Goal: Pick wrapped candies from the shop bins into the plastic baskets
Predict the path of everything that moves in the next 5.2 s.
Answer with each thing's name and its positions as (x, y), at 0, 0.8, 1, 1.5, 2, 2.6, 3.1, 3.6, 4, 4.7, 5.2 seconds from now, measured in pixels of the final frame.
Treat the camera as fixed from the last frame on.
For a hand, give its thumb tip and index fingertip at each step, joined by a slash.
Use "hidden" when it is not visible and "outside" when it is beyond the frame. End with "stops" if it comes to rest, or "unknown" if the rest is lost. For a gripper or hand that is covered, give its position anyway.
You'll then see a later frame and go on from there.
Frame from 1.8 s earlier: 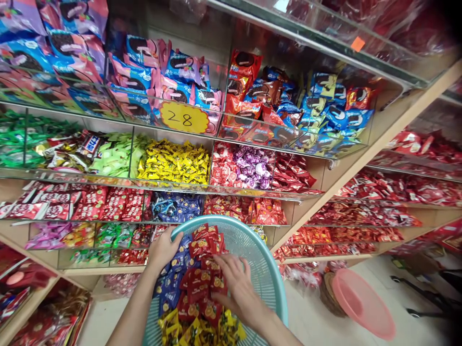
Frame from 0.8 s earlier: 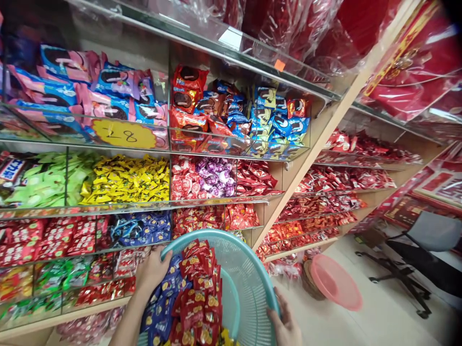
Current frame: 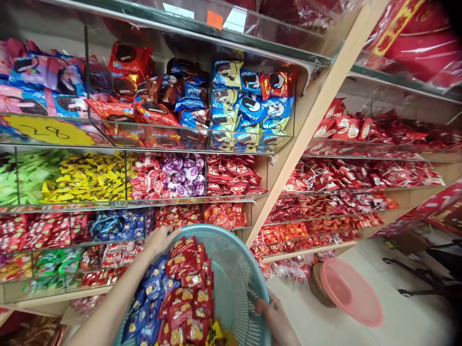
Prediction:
teal plastic basket: (196, 296) (209, 303) (214, 300) (202, 297) (203, 291) (201, 290) (202, 293) (201, 295) (201, 296) (199, 298) (198, 293)
red candy packet: hidden hidden hidden hidden hidden (235, 214) (243, 230) (235, 251) (225, 265) (222, 272) (234, 276)
right hand: (258, 308)/(252, 296) (267, 272)/(259, 265) (269, 281)/(264, 273) (262, 287)/(256, 280) (232, 216)/(228, 214) (232, 211)/(231, 213) (239, 223)/(237, 227) (229, 241)/(230, 246) (224, 255)/(222, 258) (229, 276)/(224, 276) (236, 215)/(236, 215)

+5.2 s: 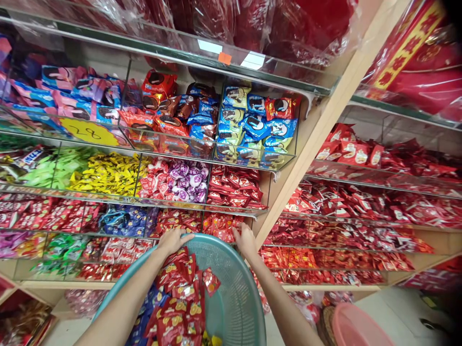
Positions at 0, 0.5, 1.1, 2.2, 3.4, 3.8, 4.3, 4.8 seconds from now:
red candy packet: hidden hidden (236, 227) (208, 272) (213, 277) (213, 277) (213, 277) hidden
red candy packet: hidden hidden hidden hidden hidden hidden (212, 249) (205, 263)
right hand: (234, 228)/(236, 228) (234, 219)/(237, 217) (235, 230)/(242, 222) (208, 261)/(213, 247) (238, 232)/(233, 217) (239, 231)/(235, 216) (219, 257)/(215, 233) (209, 272)/(207, 248)

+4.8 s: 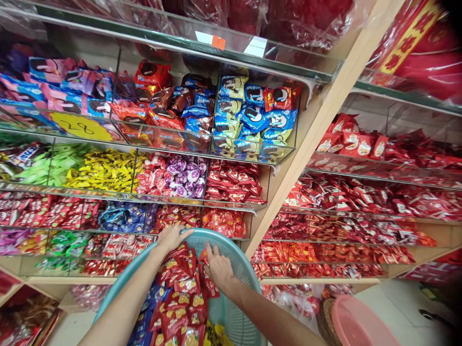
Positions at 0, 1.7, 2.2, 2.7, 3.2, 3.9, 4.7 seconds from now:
teal plastic basket: (183, 300) (187, 289) (189, 299) (187, 295) (184, 296) (186, 291) (187, 296)
red candy packet: hidden hidden (220, 245) (209, 252) (208, 259) hidden hidden

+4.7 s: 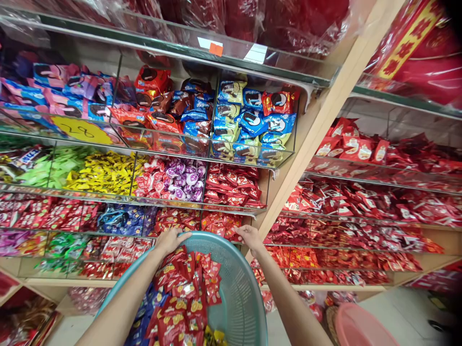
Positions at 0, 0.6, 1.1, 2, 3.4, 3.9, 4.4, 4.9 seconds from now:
red candy packet: (231, 231) (221, 259) (216, 260) (216, 271) hidden hidden hidden hidden
red candy packet: hidden hidden hidden (225, 226) (219, 279) stops
right hand: (234, 226)/(239, 232) (225, 257)/(228, 264) (226, 266)/(225, 274) (228, 221)/(225, 221) (220, 271)/(218, 272) (224, 247)/(222, 251) (224, 232)/(227, 235) (224, 227)/(225, 231)

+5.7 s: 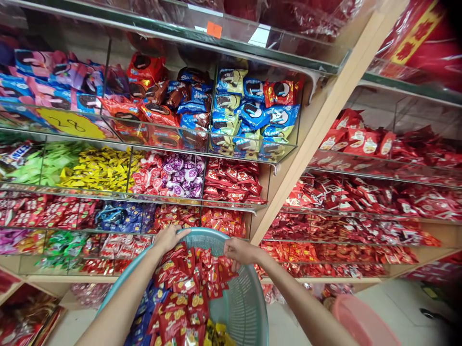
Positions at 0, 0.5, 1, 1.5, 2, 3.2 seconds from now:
teal plastic basket: (185, 300) (186, 298) (186, 298) (186, 290) (187, 294) (187, 298)
red candy packet: hidden hidden hidden hidden (217, 221) (214, 249)
right hand: (226, 256)/(225, 257) (226, 258)/(221, 256) (218, 222)/(213, 222) (210, 218)/(203, 217) (218, 221)/(215, 218) (213, 254)/(215, 240)

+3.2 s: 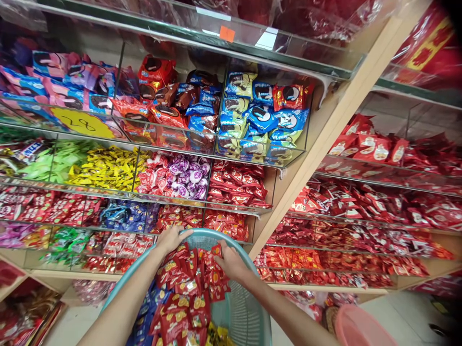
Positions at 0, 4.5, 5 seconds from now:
teal plastic basket: (188, 301) (188, 283) (187, 280)

